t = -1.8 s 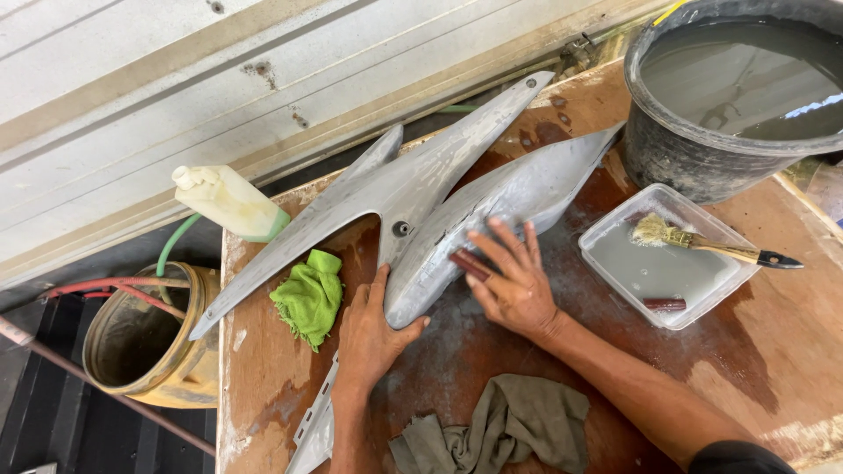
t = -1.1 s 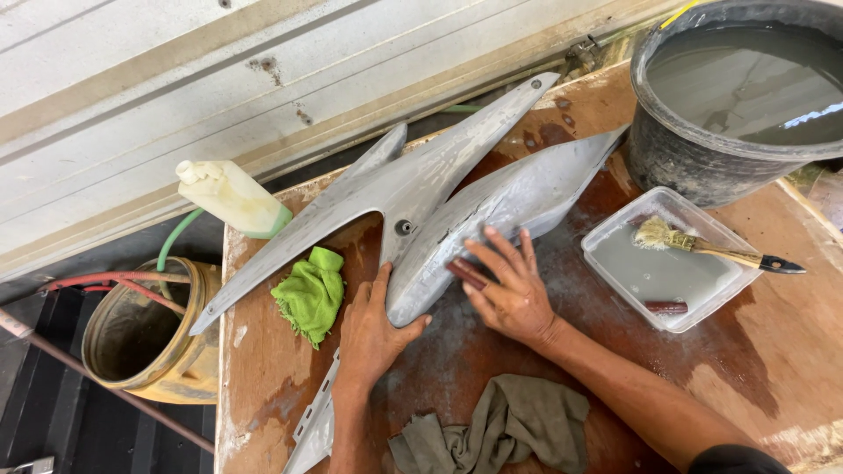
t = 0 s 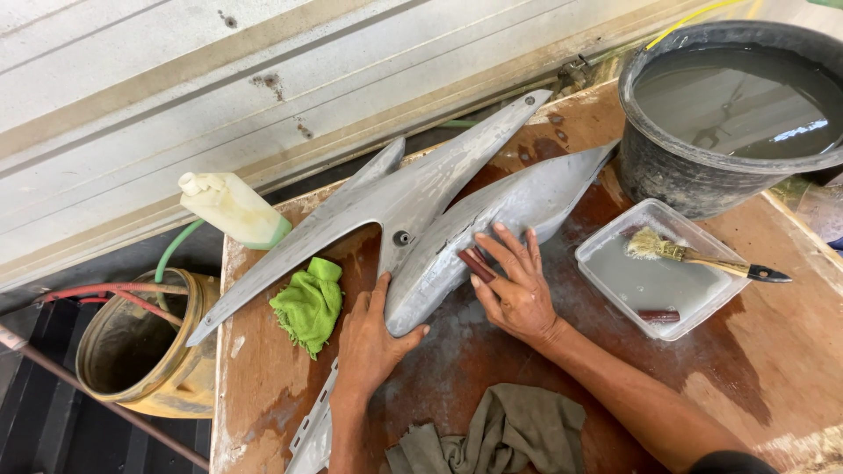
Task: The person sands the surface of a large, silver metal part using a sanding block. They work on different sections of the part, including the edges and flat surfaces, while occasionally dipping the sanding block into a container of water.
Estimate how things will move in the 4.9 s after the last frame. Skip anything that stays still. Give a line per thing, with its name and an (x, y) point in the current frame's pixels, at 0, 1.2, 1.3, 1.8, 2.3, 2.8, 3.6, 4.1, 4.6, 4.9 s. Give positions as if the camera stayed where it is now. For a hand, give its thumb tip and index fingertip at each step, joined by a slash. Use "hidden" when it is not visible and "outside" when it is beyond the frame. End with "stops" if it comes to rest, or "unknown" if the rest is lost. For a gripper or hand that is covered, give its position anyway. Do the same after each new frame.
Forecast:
dark red sanding block: (478, 265) (478, 264) (472, 273) (492, 248) (477, 252) (463, 268) (465, 267) (489, 238) (471, 258) (467, 261)
right hand: (477, 278)/(472, 272) (472, 274)/(468, 263) (470, 285)/(462, 270) (488, 256)/(483, 249) (476, 265)/(474, 268) (458, 279)/(448, 263) (461, 276)/(456, 268) (484, 248)/(487, 247) (466, 269)/(462, 255) (463, 276)/(455, 257)

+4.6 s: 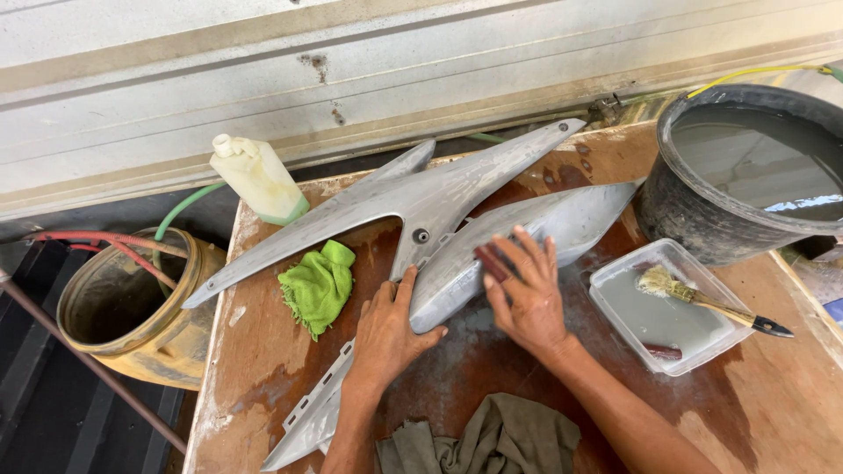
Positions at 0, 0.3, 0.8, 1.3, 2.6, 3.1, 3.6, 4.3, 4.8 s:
dark red sanding block: (493, 263) (489, 266) (475, 284) (460, 307) (478, 295) (510, 268) (524, 258) (522, 255) (497, 272)
right hand: (487, 273)/(485, 259) (482, 280)/(478, 260) (469, 294)/(461, 270) (456, 316)/(444, 295) (474, 304)/(465, 285) (508, 279)/(502, 274) (520, 268)/(514, 269) (518, 267)/(512, 254) (489, 280)/(486, 264)

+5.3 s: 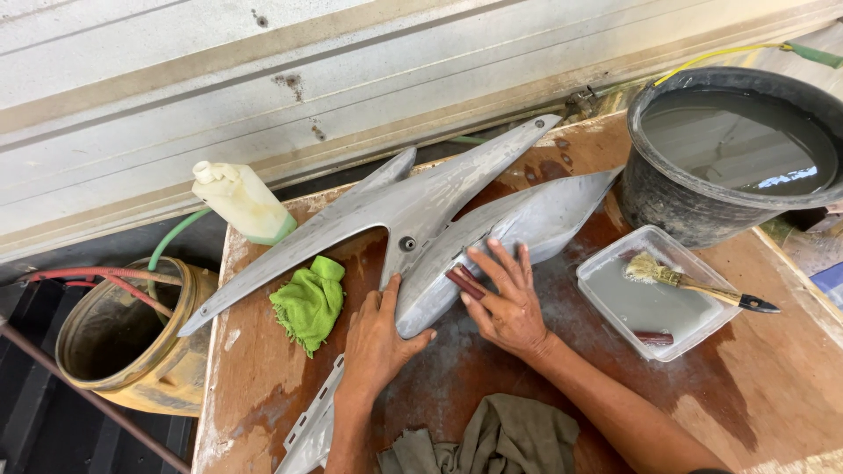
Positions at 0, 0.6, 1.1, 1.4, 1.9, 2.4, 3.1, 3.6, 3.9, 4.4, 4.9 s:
long curved silver fairing panel: (436, 273) (439, 276) (438, 276) (438, 276) (440, 278) (444, 277) (439, 274) (402, 292) (404, 292) (415, 279) (420, 276)
dark red sanding block: (468, 282) (479, 267) (468, 278) (467, 279) (481, 266) (531, 224) (525, 232) (517, 232) (517, 237) stops
left hand: (432, 336)/(393, 277) (432, 342)/(396, 276) (432, 340)/(396, 276) (433, 340)/(398, 275) (434, 343)/(397, 277) (435, 342)/(399, 276) (414, 346)/(390, 277) (372, 375)/(358, 300) (392, 357)/(364, 295) (420, 295)/(381, 279) (433, 304)/(383, 268)
right hand: (466, 295)/(459, 283) (476, 279)/(472, 275) (466, 286)/(460, 278) (464, 294)/(457, 278) (479, 276)/(472, 269) (524, 241)/(520, 224) (519, 249)/(514, 232) (513, 252)/(510, 237) stops

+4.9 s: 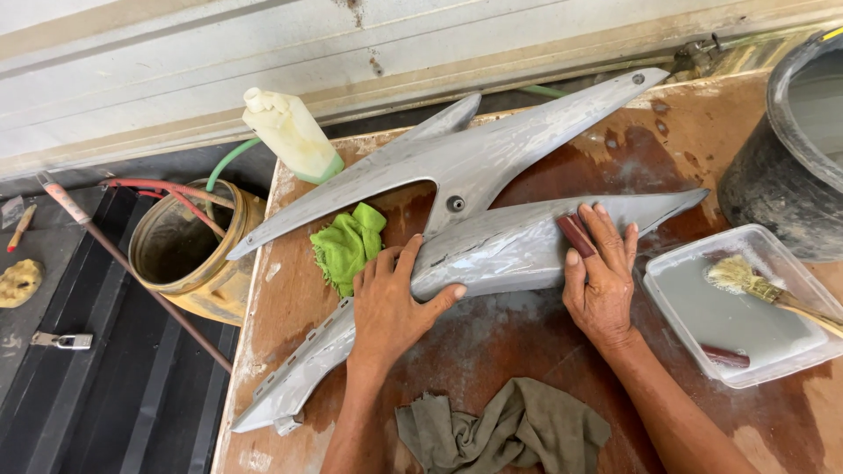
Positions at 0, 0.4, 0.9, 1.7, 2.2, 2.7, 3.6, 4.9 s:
long curved silver fairing panel: (456, 255) (456, 252) (456, 255) (450, 258) (438, 262) (434, 273) (431, 278) (429, 279)
dark red sanding block: (576, 234) (576, 234) (575, 233) (477, 296) (462, 296) (484, 289) stops
left hand: (465, 289)/(417, 240) (462, 275)/(420, 242) (465, 282)/(419, 240) (444, 270)/(420, 240) (431, 270)/(415, 246) (421, 269)/(413, 250) stops
right hand: (570, 249)/(566, 220) (570, 249)/(566, 219) (569, 249)/(565, 217) (480, 304)/(466, 282) (465, 303)/(452, 283) (484, 296)/(474, 275) stops

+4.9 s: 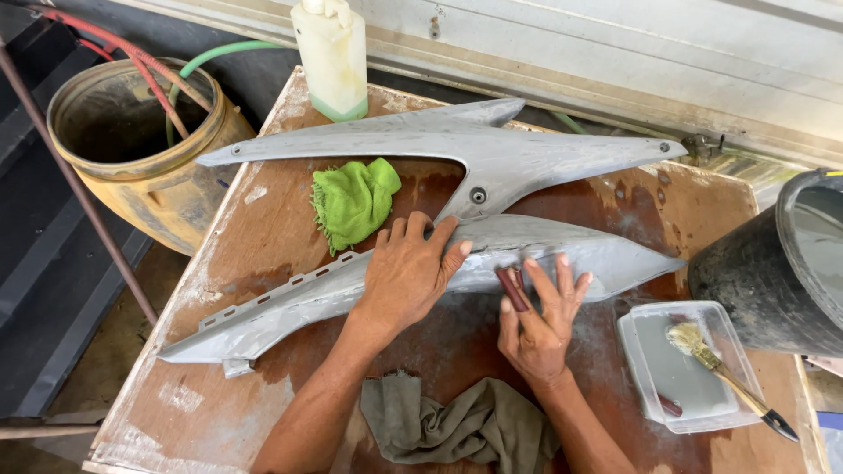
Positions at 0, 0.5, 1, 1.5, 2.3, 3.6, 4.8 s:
dark red sanding block: (512, 287) (509, 289) (506, 278) (491, 280) (547, 270) (488, 288) (507, 293)
left hand: (469, 244)/(450, 225) (466, 244)/(450, 225) (464, 245)/(450, 227) (465, 247)/(449, 228) (476, 264)/(444, 225) (446, 237)/(444, 219) (460, 251)/(442, 226)
right hand: (505, 296)/(505, 272) (501, 296)/(502, 272) (497, 283)/(500, 259) (487, 286)/(485, 261) (532, 281)/(537, 253) (482, 298)/(479, 278) (499, 299)/(499, 278)

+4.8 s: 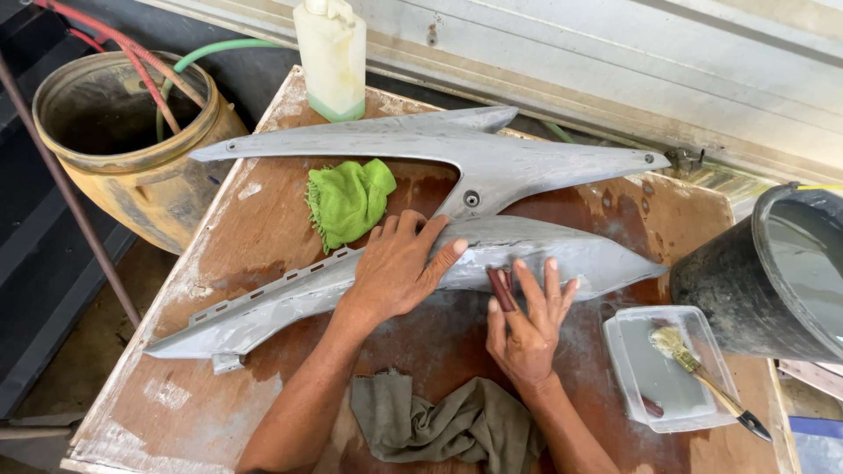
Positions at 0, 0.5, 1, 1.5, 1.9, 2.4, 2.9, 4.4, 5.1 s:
long curved silver fairing panel: (466, 258) (473, 252) (472, 257) (474, 256) (475, 256) (478, 257) (477, 257) (501, 252) (496, 246)
dark red sanding block: (503, 290) (562, 288) (475, 354) (393, 411) (401, 330) (396, 429) (533, 396) (554, 286) (532, 271)
olive-grey rag: (447, 424) (447, 424) (447, 424) (453, 413) (442, 382) (485, 420) (547, 437) (571, 423) (571, 423)
left hand: (461, 247)/(442, 223) (467, 260)/(441, 222) (464, 256)/(440, 221) (465, 257)/(440, 223) (469, 255)/(443, 222) (470, 259)/(447, 224) (469, 259)/(444, 223) (474, 290)/(460, 213) (468, 288)/(454, 214)
right hand: (495, 296)/(496, 275) (556, 294)/(548, 285) (476, 365)/(460, 352) (398, 422)/(387, 408) (404, 336)/(409, 340) (407, 445)/(401, 440) (537, 412)/(551, 425) (545, 295)/(543, 285) (521, 286)/(525, 271)

